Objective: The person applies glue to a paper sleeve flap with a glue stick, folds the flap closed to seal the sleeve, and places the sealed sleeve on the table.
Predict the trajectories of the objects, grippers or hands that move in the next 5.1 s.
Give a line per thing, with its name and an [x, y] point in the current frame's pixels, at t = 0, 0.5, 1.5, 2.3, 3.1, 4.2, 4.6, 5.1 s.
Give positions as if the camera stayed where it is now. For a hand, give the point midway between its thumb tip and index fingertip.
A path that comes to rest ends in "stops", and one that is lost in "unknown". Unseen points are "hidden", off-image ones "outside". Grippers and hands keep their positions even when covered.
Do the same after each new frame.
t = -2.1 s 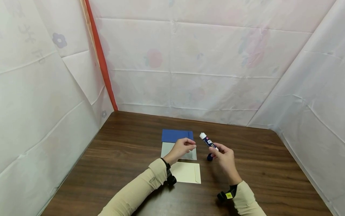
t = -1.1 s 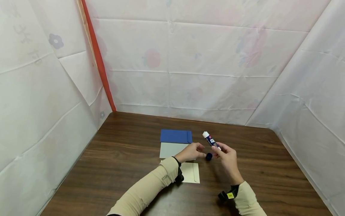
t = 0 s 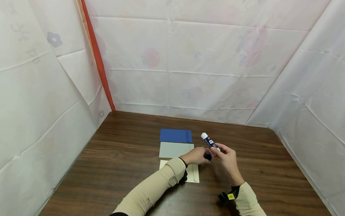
blue and white glue stick: [210, 142] [210, 143] [209, 143] [208, 143] [205, 146] [201, 151] stops
dark blue glue stick cap: [208, 157] [206, 159] [201, 153] [193, 148] [186, 144] [187, 145] [188, 147] [190, 149]
left hand: [207, 160] [205, 162] [200, 154] [190, 148] [183, 144] [185, 146] [186, 148] [188, 150]
right hand: [209, 146] [208, 147] [207, 147] [206, 147] [203, 150] [199, 154] stops

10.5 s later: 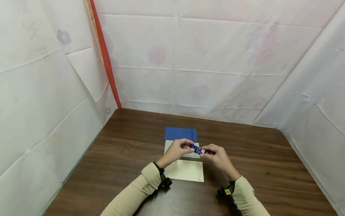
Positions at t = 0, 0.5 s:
blue and white glue stick: [203, 151] [212, 148]
dark blue glue stick cap: [194, 148] [202, 144]
right hand: [196, 153] [204, 149]

